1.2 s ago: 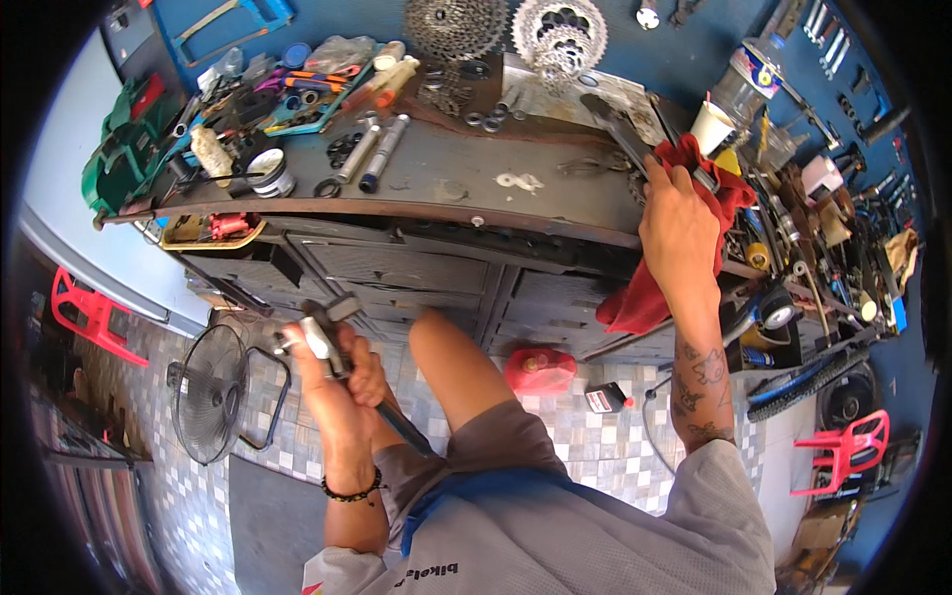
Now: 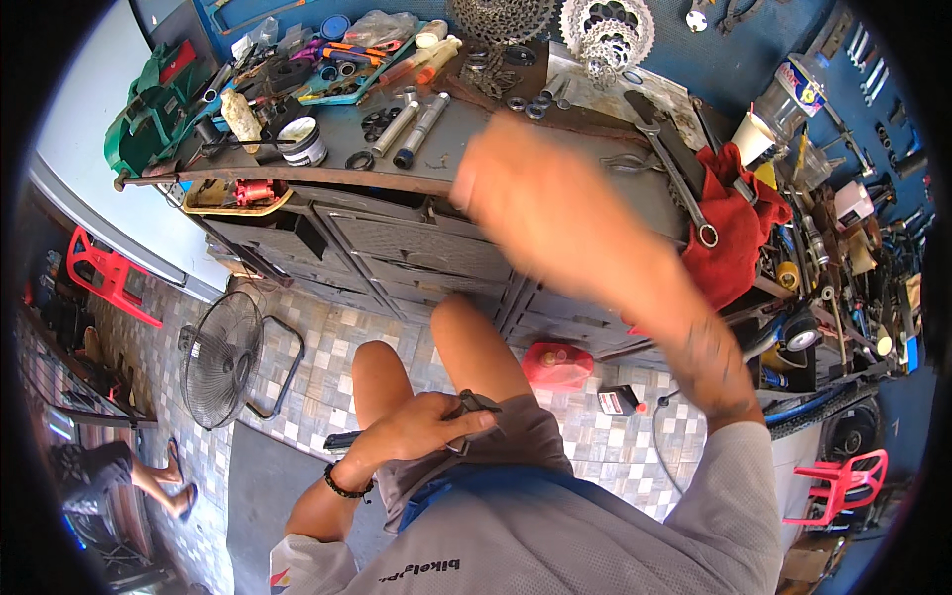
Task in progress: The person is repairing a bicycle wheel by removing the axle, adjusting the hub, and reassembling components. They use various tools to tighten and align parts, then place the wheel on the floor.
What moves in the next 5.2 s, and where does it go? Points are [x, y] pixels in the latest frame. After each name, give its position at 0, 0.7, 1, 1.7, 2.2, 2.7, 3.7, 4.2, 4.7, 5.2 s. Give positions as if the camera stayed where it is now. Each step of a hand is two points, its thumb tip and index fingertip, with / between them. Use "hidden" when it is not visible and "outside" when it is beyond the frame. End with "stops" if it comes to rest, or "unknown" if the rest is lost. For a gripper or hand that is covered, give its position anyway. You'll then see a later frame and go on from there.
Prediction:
adjustable wrench with dark handle: [405, 433] [431, 421] [401, 427] [251, 286] [593, 159] [610, 158] [626, 129] stops
dark cylindrical metal tool: [479, 403] [435, 384] [452, 326] [662, 176] [634, 188] stops
splined freehub body: [744, 190] [744, 190] [744, 190] [744, 190] [744, 186] [745, 182] [636, 193] [578, 206] stops
left hand: [493, 420]/[457, 442] [428, 379]/[443, 421] [347, 363]/[417, 406] [310, 333]/[263, 259] [604, 151]/[587, 119] [619, 115]/[598, 97] [618, 235]/[623, 165] [545, 233]/[557, 169] [537, 237]/[554, 170] [538, 238]/[549, 174]
right hand: [482, 206]/[494, 197] [437, 376]/[447, 353] [500, 315]/[441, 310] [675, 202]/[672, 173] [722, 165]/[732, 158] [747, 201]/[752, 172] [653, 218]/[654, 163] [588, 242]/[570, 158] [583, 243]/[567, 157] [579, 242]/[566, 156]

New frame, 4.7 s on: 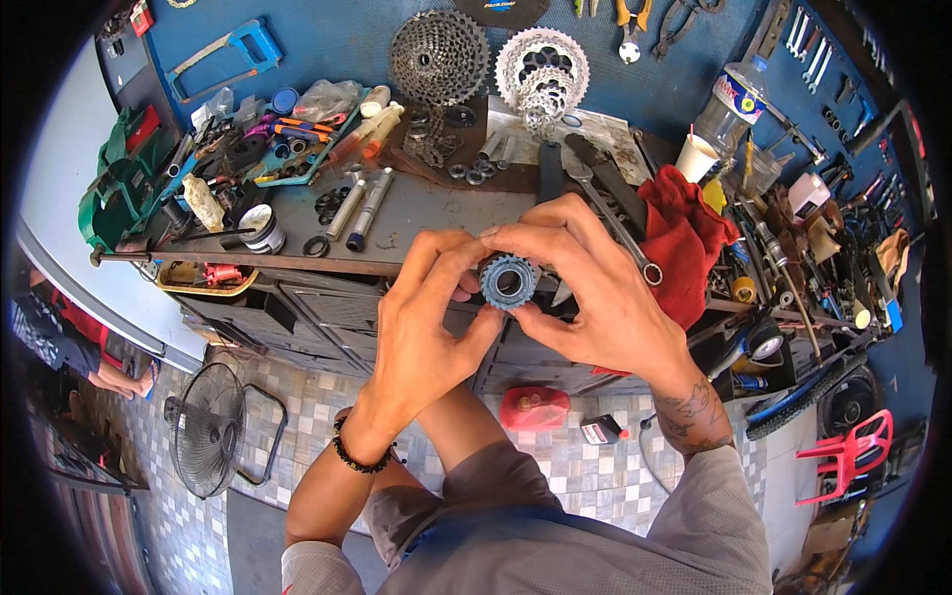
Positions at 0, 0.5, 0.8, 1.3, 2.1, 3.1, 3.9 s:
dark cylindrical metal tool: [577, 238] [577, 238] [577, 238] [577, 238] [586, 166] [487, 192] [463, 209]
splined freehub body: [507, 281] [508, 280] [407, 224] [440, 231] [453, 239] stops
left hand: [484, 307]/[490, 246] [485, 307]/[486, 249] [422, 249]/[399, 207] [432, 251]/[434, 208] [434, 264]/[450, 218] [470, 259]/[441, 221] [468, 259]/[445, 229]
right hand: [526, 309]/[497, 237] [522, 308]/[496, 236] [634, 191]/[635, 155] [581, 256]/[590, 219] [599, 174]/[601, 150] [495, 193]/[495, 167] [452, 207]/[451, 182]

